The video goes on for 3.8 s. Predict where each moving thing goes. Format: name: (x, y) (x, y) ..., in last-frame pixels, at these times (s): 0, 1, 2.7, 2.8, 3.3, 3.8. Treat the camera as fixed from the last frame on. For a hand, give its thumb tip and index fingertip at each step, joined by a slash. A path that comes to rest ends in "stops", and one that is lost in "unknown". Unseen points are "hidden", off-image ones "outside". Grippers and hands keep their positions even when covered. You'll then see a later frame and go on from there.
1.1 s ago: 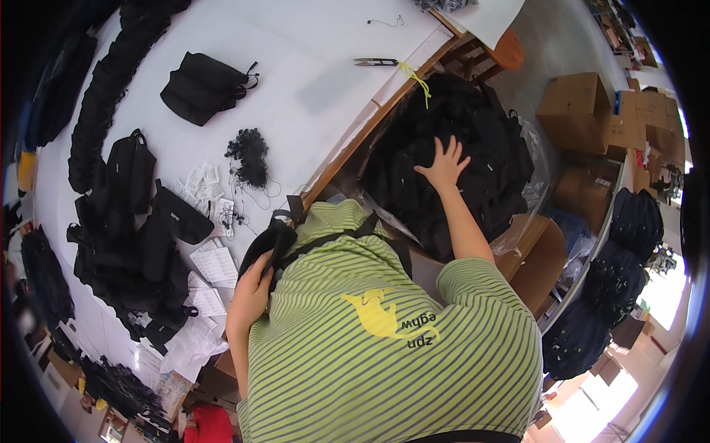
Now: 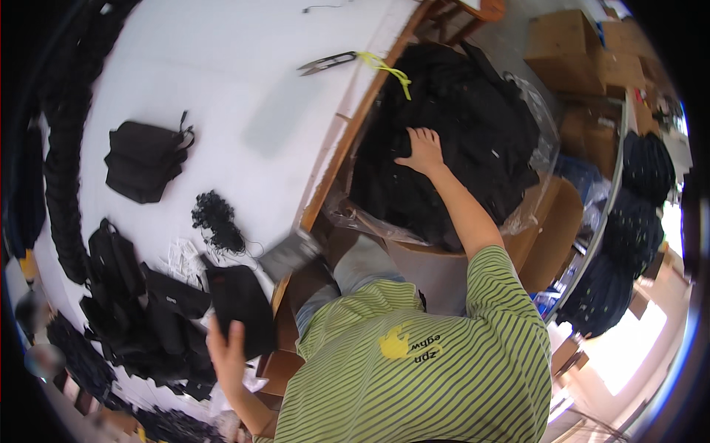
black fabric pouch: (241, 308) (180, 248) stops
bunch of black fabric pouches: hidden (422, 182) (151, 323) (149, 329) (139, 319) (139, 319)
left hand: (235, 320)/(221, 306) (442, 167)/(425, 154) (138, 368)/(142, 374) (142, 372)/(144, 383) (179, 361)/(149, 351) (458, 137)/(426, 133)
right hand: (402, 158)/(410, 132) (447, 185)/(437, 181) (118, 333)/(104, 308) (114, 335)/(101, 308) (347, 218)/(344, 207) (506, 164)/(514, 170)

